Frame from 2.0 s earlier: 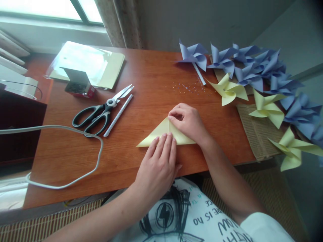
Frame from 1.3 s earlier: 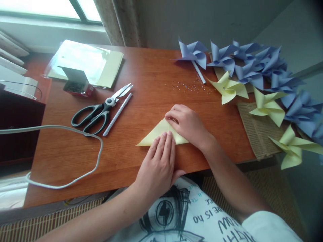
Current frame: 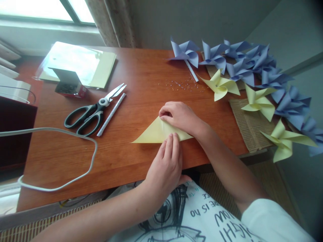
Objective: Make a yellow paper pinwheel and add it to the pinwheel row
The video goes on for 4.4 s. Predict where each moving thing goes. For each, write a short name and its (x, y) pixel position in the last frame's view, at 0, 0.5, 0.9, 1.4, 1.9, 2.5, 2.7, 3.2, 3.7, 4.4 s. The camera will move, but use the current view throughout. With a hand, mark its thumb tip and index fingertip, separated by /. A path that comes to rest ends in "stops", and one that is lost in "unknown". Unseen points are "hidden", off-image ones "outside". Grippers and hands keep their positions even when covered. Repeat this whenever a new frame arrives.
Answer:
left hand: (190, 178)/(179, 141) (185, 169)/(189, 137) (185, 171)/(186, 139) (184, 175)/(182, 143) (176, 175)/(170, 144) (149, 177)/(133, 150) (147, 177)/(129, 148) (172, 179)/(161, 144) (177, 176)/(165, 143) (160, 149)/(166, 137)
right hand: (163, 116)/(160, 119) (163, 116)/(160, 120) (163, 116)/(161, 120) (174, 120)/(169, 116) (176, 119)/(170, 114) (177, 119)/(171, 113) (179, 120)/(171, 114) (176, 120)/(171, 115) (174, 123)/(170, 116) (172, 129)/(168, 120)

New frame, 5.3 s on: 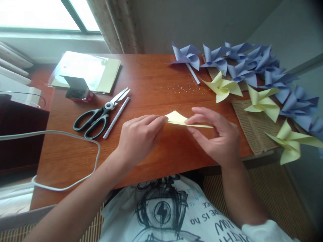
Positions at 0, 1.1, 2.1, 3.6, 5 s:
folded yellow paper triangle: (177, 120) (173, 123) (172, 134) (178, 130) (178, 134)
left hand: (163, 124)/(166, 122) (168, 125)/(169, 125) (173, 131)/(170, 118) (171, 126)/(167, 126) (171, 129)/(168, 132)
right hand: (191, 128)/(191, 109) (182, 126)/(181, 121) (178, 127)/(175, 123) (181, 122)/(184, 124) (180, 121)/(180, 125)

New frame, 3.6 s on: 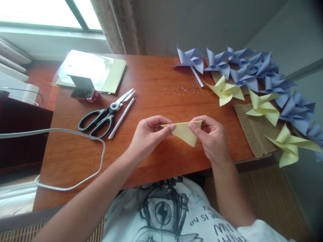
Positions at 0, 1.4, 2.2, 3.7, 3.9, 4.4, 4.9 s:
folded yellow paper triangle: (185, 132) (185, 136) (181, 130) (174, 123) (172, 123) (178, 128) (186, 132)
left hand: (179, 128)/(174, 128) (178, 131)/(175, 134) (175, 127)/(170, 130) (167, 118)/(161, 121) (165, 117)/(160, 119) (172, 122)/(166, 123) (170, 120)/(165, 125)
right hand: (189, 124)/(191, 126) (188, 123)/(187, 127) (185, 123)/(185, 127) (184, 129)/(188, 136) (183, 132)/(185, 137) (197, 123)/(193, 131) (196, 119)/(195, 123)

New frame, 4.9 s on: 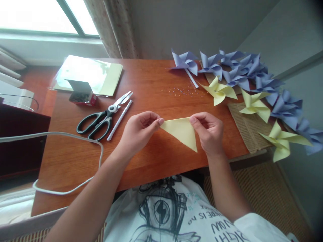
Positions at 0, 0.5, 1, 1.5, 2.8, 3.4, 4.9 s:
folded yellow paper triangle: (183, 131) (178, 119) (148, 112) (159, 116) (172, 113) (189, 111) (144, 97)
black and white scissors: (107, 115) (107, 115) (107, 115) (107, 115) (117, 106) (160, 121) (160, 125)
left hand: (167, 120)/(162, 125) (163, 114)/(168, 118) (153, 112)/(153, 110) (167, 120)/(167, 119) (127, 107)/(118, 102) (161, 120)/(157, 119) (143, 98)/(142, 103)
right hand: (191, 118)/(191, 122) (191, 112)/(191, 114) (166, 119)/(164, 121) (167, 120)/(165, 121) (181, 115)/(179, 119) (197, 114)/(197, 120) (150, 148)/(147, 148)

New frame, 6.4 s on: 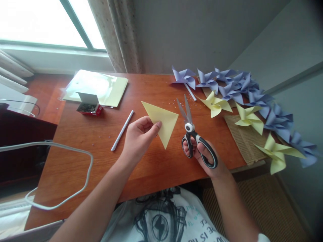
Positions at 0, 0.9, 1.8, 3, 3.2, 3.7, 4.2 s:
folded yellow paper triangle: (163, 121) (163, 121) (163, 121) (162, 120) (160, 119) (154, 114) (155, 115)
black and white scissors: (191, 132) (186, 135) (185, 134) (185, 129) (186, 126) (177, 126) (179, 121)
left hand: (165, 124)/(162, 125) (165, 124)/(163, 125) (163, 124)/(162, 123) (161, 123)/(160, 122) (159, 122)/(158, 123) (154, 118)/(153, 118) (156, 119)/(154, 119)
right hand: (197, 144)/(188, 145) (182, 148)/(182, 145) (180, 148)/(184, 141) (182, 140)/(183, 138) (183, 137)/(183, 135) (181, 137)/(182, 132) (184, 129)/(185, 123)

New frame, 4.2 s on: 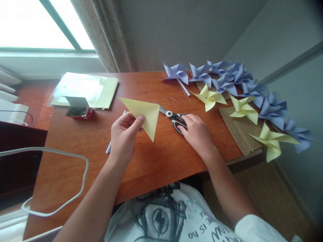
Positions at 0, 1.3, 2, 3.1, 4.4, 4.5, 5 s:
folded yellow paper triangle: (146, 114) (158, 119) (166, 122) (161, 142) (171, 130) (172, 128) (175, 126)
black and white scissors: (173, 118) (159, 109) stops
left hand: (147, 117)/(146, 118) (163, 124)/(162, 123) (163, 126)/(145, 106) (161, 134)/(164, 130) (165, 129)/(164, 130) (164, 128)/(163, 127) (177, 147)/(171, 118)
right hand: (179, 126)/(179, 120) (163, 133)/(167, 115) (178, 131)/(177, 117) (172, 141)/(164, 128) (184, 134)/(180, 136) (183, 135)/(182, 137) (183, 129)/(185, 136)

